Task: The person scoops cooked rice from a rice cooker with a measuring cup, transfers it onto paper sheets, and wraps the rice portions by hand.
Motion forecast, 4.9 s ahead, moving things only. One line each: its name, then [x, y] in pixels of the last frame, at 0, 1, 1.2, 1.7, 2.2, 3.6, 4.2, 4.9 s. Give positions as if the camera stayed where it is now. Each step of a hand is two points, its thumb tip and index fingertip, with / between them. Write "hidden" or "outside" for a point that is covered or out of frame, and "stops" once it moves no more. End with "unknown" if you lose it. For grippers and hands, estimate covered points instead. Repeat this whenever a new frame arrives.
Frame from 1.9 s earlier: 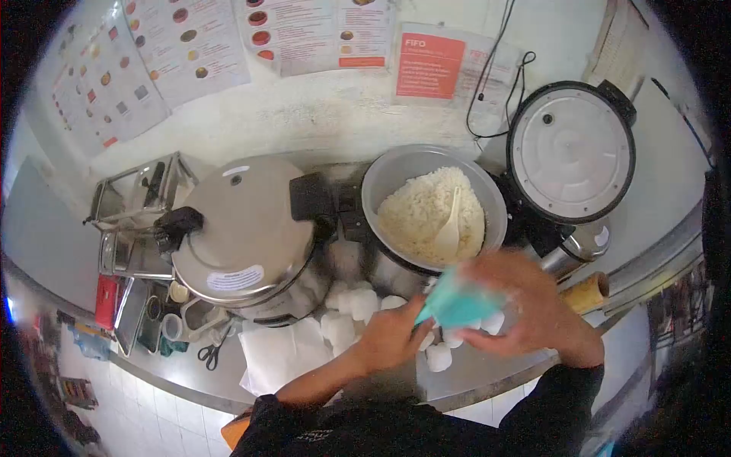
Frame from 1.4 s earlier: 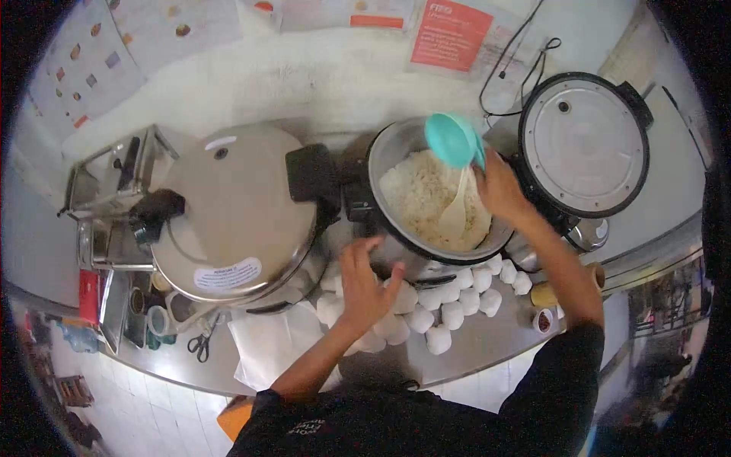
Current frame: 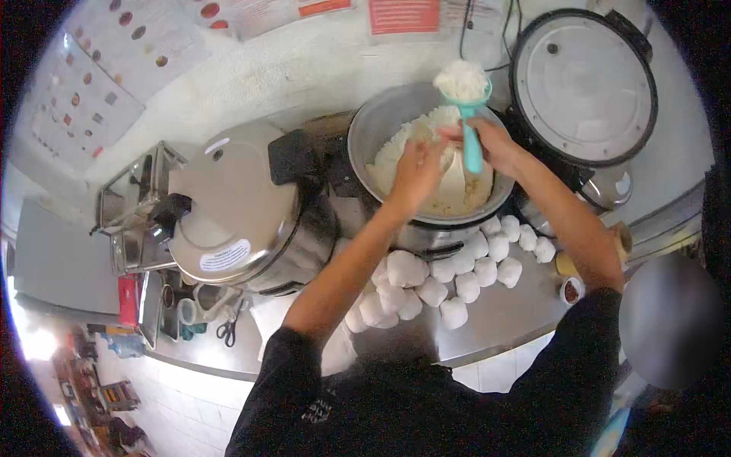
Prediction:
teal measuring cup: [465, 94] [412, 147] [410, 151] [412, 142] [415, 142] [336, 293] [453, 83] [449, 157]
white rice paddle: [452, 181] [460, 133] [391, 173] [412, 165] [430, 147] hidden hidden hidden
left hand: [440, 144]/[435, 152] [378, 209]/[376, 179] [384, 202]/[384, 183] [383, 203]/[391, 188] [384, 196]/[392, 187] [283, 382]/[281, 373] [278, 364]/[278, 358] [277, 364]/[274, 355]
right hand: [470, 113]/[454, 120] [497, 129]/[513, 137] [431, 164]/[447, 172] [441, 172]/[458, 176] [457, 139]/[473, 149] [304, 349]/[296, 332] [338, 230]/[366, 198] [310, 367]/[313, 362]

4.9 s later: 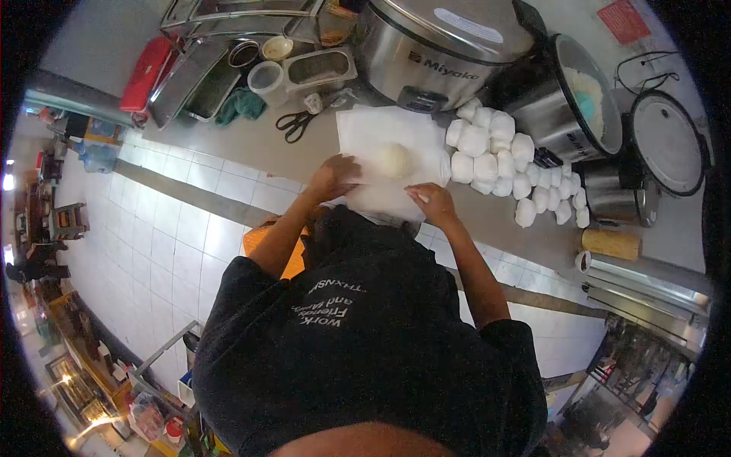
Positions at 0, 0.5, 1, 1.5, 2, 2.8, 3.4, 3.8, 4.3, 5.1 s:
teal measuring cup: [584, 105] [584, 105] [584, 105] [584, 105] [584, 105] [584, 105] [584, 105] [584, 105] [584, 105] [587, 86]
white wrapping paper sheet: [391, 158] [394, 164] [396, 159] [401, 166] [399, 165] [392, 170] [436, 161] [541, 223] stops
left hand: [358, 180]/[358, 168] [369, 158]/[366, 145] [398, 184]/[408, 174] [399, 181]/[413, 167] [370, 163]/[376, 151] [392, 183]/[414, 151] [451, 195]/[456, 161] [559, 256]/[569, 242] [503, 209]/[509, 195] [512, 157]/[517, 149]
right hand: [410, 194]/[411, 191] [427, 168]/[435, 162] [420, 152]/[425, 146] [424, 194]/[423, 186] [423, 179]/[438, 166] [413, 168]/[414, 165] [472, 194]/[505, 167] [554, 226]/[571, 218] [564, 208]/[578, 218] [607, 99]/[607, 87]

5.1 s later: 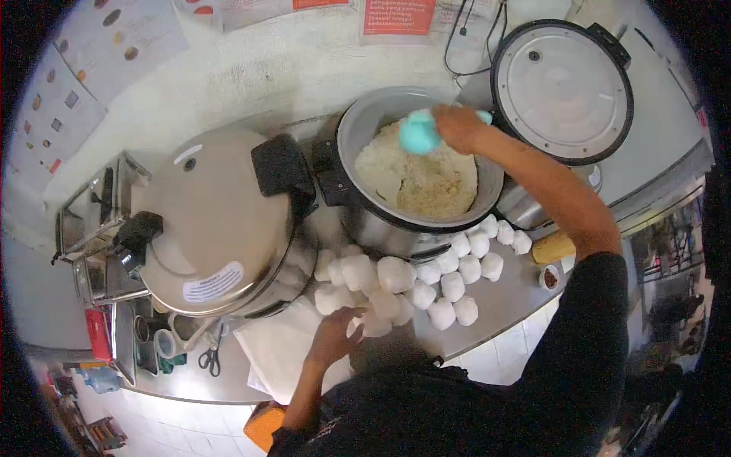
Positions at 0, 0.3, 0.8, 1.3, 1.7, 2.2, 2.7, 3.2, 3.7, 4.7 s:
teal measuring cup: [420, 134] [427, 120] [417, 200] [417, 158] [423, 103] [421, 101] [397, 167] [395, 159] [404, 166] [408, 280]
white rice paddle: hidden hidden hidden hidden hidden [371, 187] [417, 170] [412, 161] [441, 131] [453, 163]
left hand: [362, 326]/[364, 312] [372, 304]/[371, 280] [439, 271]/[383, 231] [435, 270]/[381, 230] [412, 188]/[385, 165] [410, 140]/[405, 133] [379, 205]/[377, 188] [376, 191]/[385, 180] [388, 201]/[395, 183] [398, 355]/[350, 326]
right hand: [448, 133]/[441, 116] [444, 106]/[440, 98] [438, 198]/[444, 191] [444, 173]/[459, 177] [434, 127]/[423, 138] [385, 182]/[389, 184] [439, 164]/[446, 168] [453, 184]/[464, 185] [454, 149]/[467, 154] [413, 340]/[402, 313]

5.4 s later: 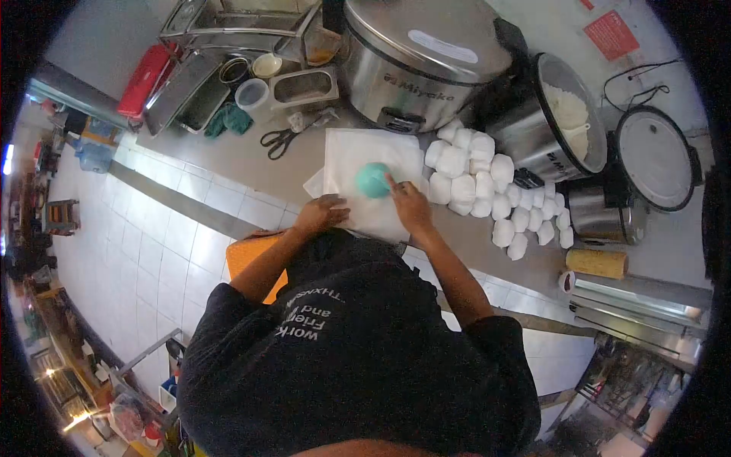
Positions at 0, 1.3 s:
left hand: [342, 219]/[346, 211] [338, 168]/[332, 172]
right hand: [398, 191]/[396, 180] [403, 208]/[408, 212]

